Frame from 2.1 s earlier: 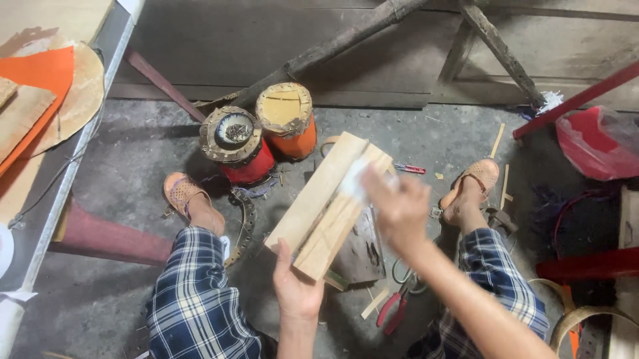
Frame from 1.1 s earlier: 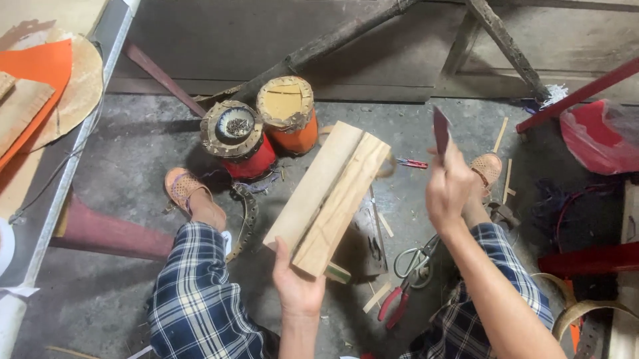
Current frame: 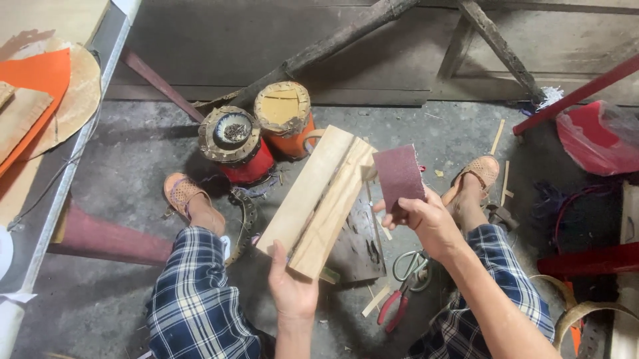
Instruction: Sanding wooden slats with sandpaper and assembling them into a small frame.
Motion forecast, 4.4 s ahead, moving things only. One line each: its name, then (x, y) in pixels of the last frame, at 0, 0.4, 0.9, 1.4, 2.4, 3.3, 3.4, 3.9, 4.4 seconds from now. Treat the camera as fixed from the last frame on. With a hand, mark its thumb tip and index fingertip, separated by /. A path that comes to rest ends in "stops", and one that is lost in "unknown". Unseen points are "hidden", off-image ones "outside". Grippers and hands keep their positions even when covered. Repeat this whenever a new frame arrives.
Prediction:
wooden slat frame: (318, 201) (317, 202) (317, 203) (319, 204) (330, 208) stops
maroon sandpaper piece: (399, 178) (409, 178) (417, 187) (412, 182) (374, 182) (348, 196) (318, 254) (342, 206) (358, 184)
left hand: (277, 246)/(294, 221) (276, 245)/(290, 222) (277, 246)/(291, 224) (280, 248)/(293, 222) (289, 252)/(308, 232) (280, 249)/(301, 228) stops
right hand: (404, 202)/(388, 188) (418, 186)/(407, 176) (442, 192)/(407, 161) (422, 182)/(417, 165) (376, 199)/(376, 180) (344, 202)/(337, 192) (328, 271)/(318, 256) (350, 208)/(342, 207) (371, 188)/(355, 181)

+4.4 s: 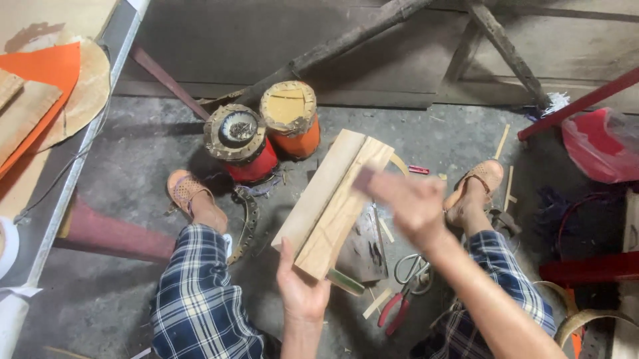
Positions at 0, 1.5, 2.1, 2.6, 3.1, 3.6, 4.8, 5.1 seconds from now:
wooden slat frame: (332, 203) (341, 205) (345, 204) (345, 203) (340, 204) (346, 207) stops
maroon sandpaper piece: (367, 182) (372, 165) (412, 142) (421, 154) (382, 159) (405, 155) (360, 193) (382, 165)
left hand: (285, 242)/(307, 225) (296, 246)/(316, 225) (296, 245)/(317, 223) (299, 244)/(316, 225) (297, 248)/(315, 225) (302, 248)/(319, 226) stops
right hand: (380, 186)/(365, 178) (381, 174)/(374, 164) (429, 156)/(418, 141) (428, 170)/(431, 146) (395, 163)/(389, 156) (411, 168)/(411, 145) (365, 194)/(362, 183) (396, 173)/(390, 156)

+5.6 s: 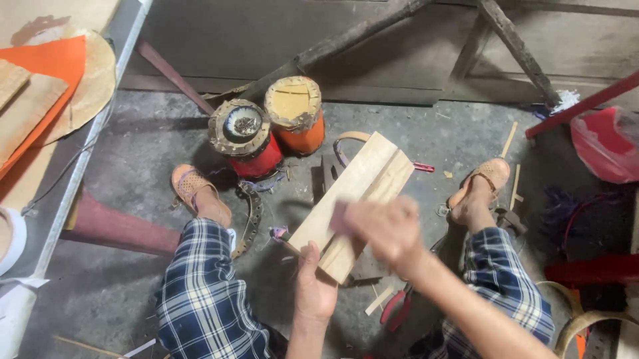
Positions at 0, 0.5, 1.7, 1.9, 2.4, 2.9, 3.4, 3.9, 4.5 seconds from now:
wooden slat frame: (351, 206) (349, 206) (359, 210) (364, 211) (364, 211) (366, 212) (358, 215) (362, 216) (351, 210)
maroon sandpaper piece: (343, 218) (361, 203) (422, 144) (398, 155) (343, 211) (336, 232) (385, 166) (397, 162) (358, 201)
left hand: (312, 248)/(320, 229) (313, 251)/(320, 228) (313, 252)/(323, 230) (335, 255)/(333, 228) (347, 262)/(337, 235) (346, 264)/(335, 230) (341, 267)/(328, 228) (343, 269)/(334, 234) (329, 258)/(318, 226)
right hand: (351, 220)/(345, 212) (372, 199)/(364, 193) (435, 161)/(429, 135) (413, 164)/(405, 146) (349, 218)/(344, 206) (346, 234)/(334, 228) (402, 172)/(391, 158) (409, 169)/(403, 153) (370, 205)/(362, 196)

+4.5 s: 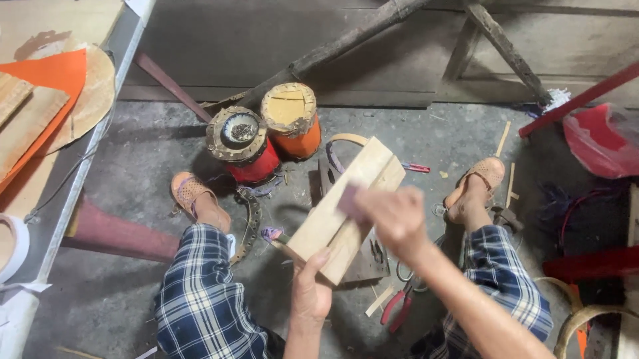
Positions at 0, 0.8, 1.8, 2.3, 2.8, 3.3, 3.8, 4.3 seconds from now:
wooden slat frame: (346, 210) (344, 207) (370, 214) (384, 208) (387, 205) (362, 205) (340, 198) (337, 198)
maroon sandpaper piece: (353, 200) (344, 211) (426, 152) (457, 149) (457, 151) (458, 145) (337, 227) (372, 175)
left hand: (326, 258)/(315, 227) (313, 250)/(315, 229) (308, 208)/(319, 217) (334, 216)/(314, 204) (323, 225)/(355, 217) (313, 224)/(334, 214) (296, 232)/(312, 220) (293, 231)/(314, 215)
right hand: (365, 204)/(357, 196) (355, 213)/(347, 208) (432, 152)/(431, 144) (465, 151)/(481, 165) (463, 154)/(468, 153) (464, 159)/(464, 142) (349, 227)/(337, 222) (395, 177)/(378, 172)

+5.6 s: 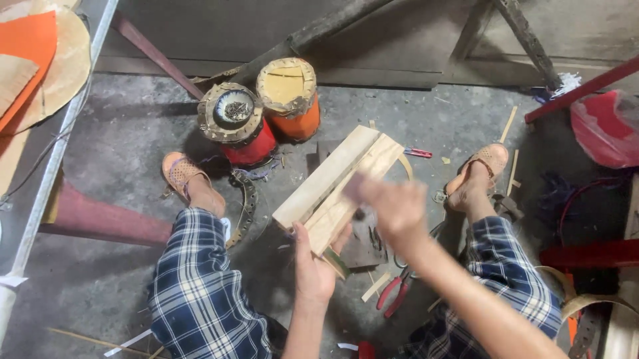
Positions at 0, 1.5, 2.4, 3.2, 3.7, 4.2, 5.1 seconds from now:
maroon sandpaper piece: (357, 188) (366, 153) (402, 138) (409, 135) (403, 139) (369, 167) (395, 148)
left hand: (296, 225)/(322, 207) (302, 234)/(312, 204) (299, 233)/(314, 203) (312, 238)/(317, 208) (318, 240)/(314, 208) (315, 237)/(310, 209) (323, 241)/(324, 212)
right hand: (372, 194)/(364, 184) (377, 161)/(373, 145) (422, 139)/(414, 136) (414, 145)/(423, 132) (407, 150)/(415, 141) (376, 177)/(379, 163) (396, 156)/(400, 149)

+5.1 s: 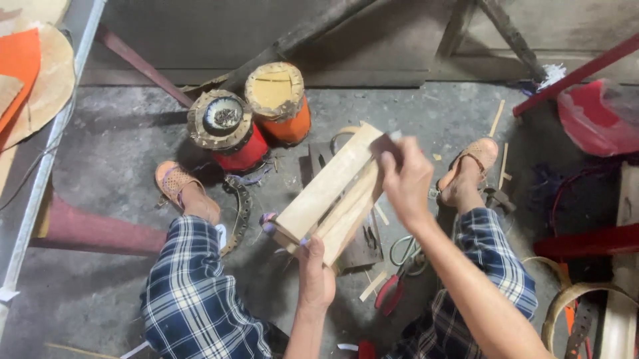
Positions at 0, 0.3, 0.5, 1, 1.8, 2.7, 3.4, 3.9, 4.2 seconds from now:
maroon sandpaper piece: (386, 148) (375, 157) (336, 203) (354, 179) (345, 196) (353, 191) (407, 147) (397, 157) (383, 185)
left hand: (318, 241)/(319, 213) (315, 238)/(324, 210) (311, 236)/(317, 213) (279, 241)/(312, 211) (291, 229)/(322, 214) (286, 234)/(309, 217) (279, 233)/(288, 215) (280, 232)/(287, 214) (277, 230)/(280, 212)
right hand: (388, 156)/(392, 148) (377, 168)/(382, 146) (342, 215)/(344, 202) (358, 188)/(366, 184) (349, 203)/(357, 198) (355, 196)/(352, 185) (411, 153)/(419, 153) (402, 162)/(407, 168) (381, 205)/(383, 207)

